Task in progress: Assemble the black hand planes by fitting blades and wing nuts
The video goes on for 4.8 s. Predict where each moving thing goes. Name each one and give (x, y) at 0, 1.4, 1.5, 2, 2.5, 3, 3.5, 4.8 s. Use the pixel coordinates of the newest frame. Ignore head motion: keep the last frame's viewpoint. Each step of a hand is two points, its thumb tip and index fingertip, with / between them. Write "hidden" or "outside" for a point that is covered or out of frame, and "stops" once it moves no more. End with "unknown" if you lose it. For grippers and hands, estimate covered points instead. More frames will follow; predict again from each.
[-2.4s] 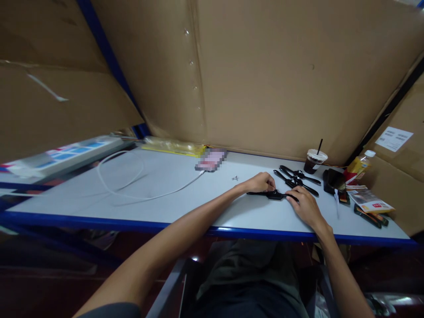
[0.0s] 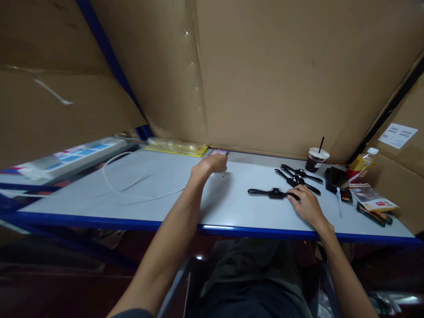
small silver wing nut screw: (224, 174) (247, 177) (246, 178) (253, 179) (269, 186) hidden hidden hidden
left hand: (225, 172)/(224, 171) (248, 172)/(244, 174) (246, 173)/(244, 173) (248, 181)/(252, 181) (271, 183)/(273, 186) (277, 187)/(280, 191) stops

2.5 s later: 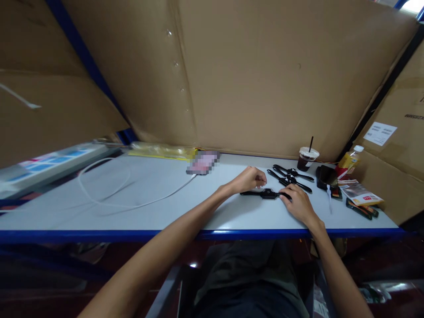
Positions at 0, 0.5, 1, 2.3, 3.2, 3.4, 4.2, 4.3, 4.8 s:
left hand: (263, 184)/(265, 186) (269, 187)/(272, 191) (269, 188)/(271, 193) (270, 189)/(271, 193) (266, 187)/(272, 192) (265, 188)/(273, 191) (270, 182)/(263, 192) (266, 181)/(266, 187) (266, 189)/(268, 192)

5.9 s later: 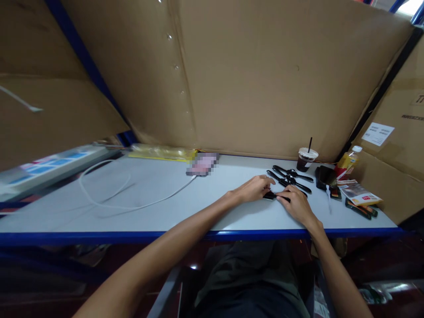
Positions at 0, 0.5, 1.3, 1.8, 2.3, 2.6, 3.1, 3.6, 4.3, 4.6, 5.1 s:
left hand: (268, 189)/(273, 191) (267, 189)/(269, 193) (271, 187)/(269, 189) (269, 189)/(273, 187) (269, 188)/(265, 193) (263, 184)/(269, 186) (269, 187)/(263, 193) (265, 189)/(267, 191) (269, 184)/(265, 190) (262, 189)/(272, 191) (268, 190)/(267, 192)

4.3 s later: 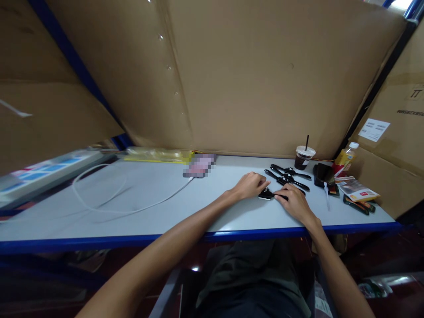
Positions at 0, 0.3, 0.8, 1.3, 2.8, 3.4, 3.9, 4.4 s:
left hand: (267, 183)/(263, 189) (261, 188)/(270, 190) (266, 189)/(266, 191) (264, 187)/(266, 192) (264, 187)/(270, 190) (262, 189)/(273, 188) (260, 188)/(278, 185) (259, 184)/(273, 179)

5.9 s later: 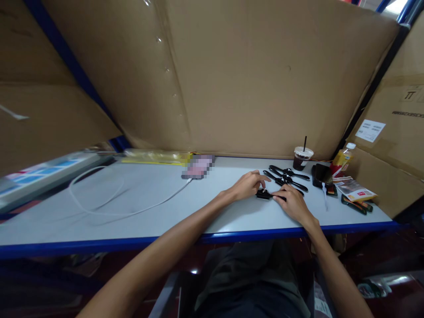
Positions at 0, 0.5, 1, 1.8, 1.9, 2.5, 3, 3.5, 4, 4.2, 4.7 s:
left hand: (255, 185)/(272, 181) (254, 185)/(271, 183) (257, 187)/(273, 187) (256, 188)/(274, 186) (256, 187)/(274, 186) (260, 194)/(257, 194) (259, 194)/(255, 196) (258, 197)/(261, 193) (258, 198)/(262, 195) (258, 198)/(261, 194) (254, 197)/(255, 197)

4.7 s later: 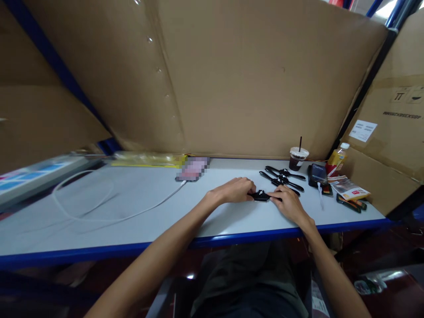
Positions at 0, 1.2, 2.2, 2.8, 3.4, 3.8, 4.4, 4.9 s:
left hand: (251, 198)/(251, 199) (252, 198)/(252, 198) (259, 192)/(263, 195) (258, 189)/(261, 190) (257, 198)/(255, 196) (258, 197)/(255, 197) (248, 190)/(251, 194) (252, 187)/(253, 188)
right hand: (272, 197)/(265, 194) (272, 198)/(265, 193) (271, 197)/(267, 196) (272, 197)/(267, 194) (272, 197)/(265, 194) (272, 197)/(265, 194) (275, 199)/(271, 194) (276, 204)/(278, 203)

